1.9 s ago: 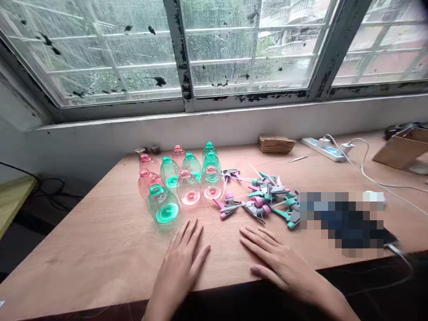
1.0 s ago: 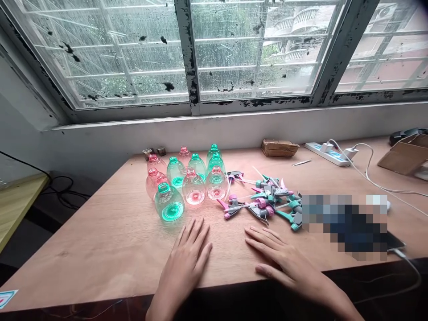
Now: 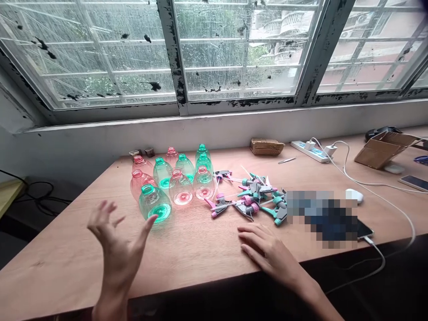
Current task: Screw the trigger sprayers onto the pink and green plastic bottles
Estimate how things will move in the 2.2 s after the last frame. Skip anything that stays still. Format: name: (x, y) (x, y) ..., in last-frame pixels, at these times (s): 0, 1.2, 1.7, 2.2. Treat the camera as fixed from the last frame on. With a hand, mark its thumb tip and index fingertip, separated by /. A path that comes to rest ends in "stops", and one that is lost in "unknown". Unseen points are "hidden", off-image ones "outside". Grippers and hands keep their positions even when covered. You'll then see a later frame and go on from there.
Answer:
green plastic bottle: (154, 204) (169, 242) (174, 243) (196, 230)
teal and grey trigger sprayer: (280, 210) (285, 211) (289, 218) (293, 228)
left hand: (158, 218)/(113, 199) (184, 246)/(155, 230) (189, 259)/(151, 234) (195, 248)/(181, 217)
right hand: (246, 246)/(237, 239) (281, 212)/(275, 200) unknown

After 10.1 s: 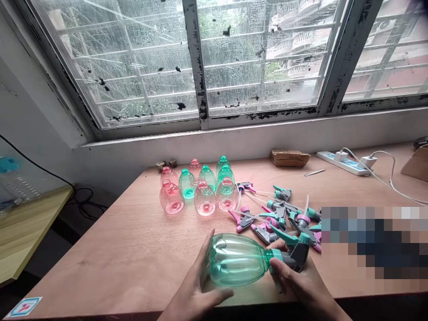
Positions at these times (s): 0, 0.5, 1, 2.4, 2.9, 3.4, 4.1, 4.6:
left hand: (229, 288)/(214, 231) (232, 292)/(213, 229) (230, 296)/(211, 230) (228, 294)/(214, 232) (225, 293)/(215, 233) (227, 292)/(214, 233) (230, 301)/(212, 232) (230, 297)/(213, 232)

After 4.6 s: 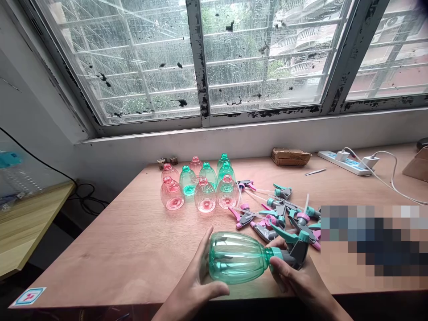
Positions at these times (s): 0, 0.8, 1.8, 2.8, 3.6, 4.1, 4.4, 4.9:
left hand: (229, 291)/(212, 228) (232, 299)/(214, 228) (225, 287)/(218, 232) (230, 286)/(215, 228) (226, 286)/(216, 231) (226, 288)/(216, 232) (227, 293)/(213, 231) (227, 293)/(214, 230)

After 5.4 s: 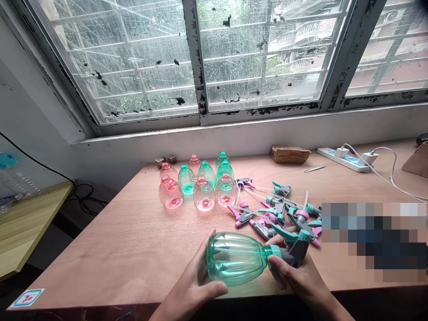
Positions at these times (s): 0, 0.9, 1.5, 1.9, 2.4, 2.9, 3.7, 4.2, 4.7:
left hand: (224, 288)/(214, 230) (225, 286)/(215, 230) (227, 287)/(211, 227) (226, 286)/(212, 228) (228, 295)/(211, 226) (229, 294)/(212, 228) (227, 289)/(213, 228) (227, 290)/(212, 227) (230, 299)/(210, 226)

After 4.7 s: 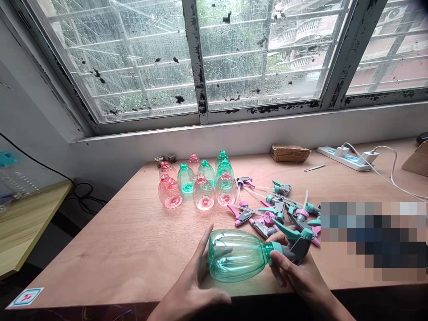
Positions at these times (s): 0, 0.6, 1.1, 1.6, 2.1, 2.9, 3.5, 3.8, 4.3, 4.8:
left hand: (229, 298)/(209, 225) (224, 291)/(214, 230) (223, 294)/(213, 229) (226, 299)/(212, 230) (226, 288)/(213, 230) (228, 294)/(209, 226) (226, 282)/(214, 229) (229, 292)/(210, 227) (229, 289)/(215, 227) (227, 289)/(218, 231)

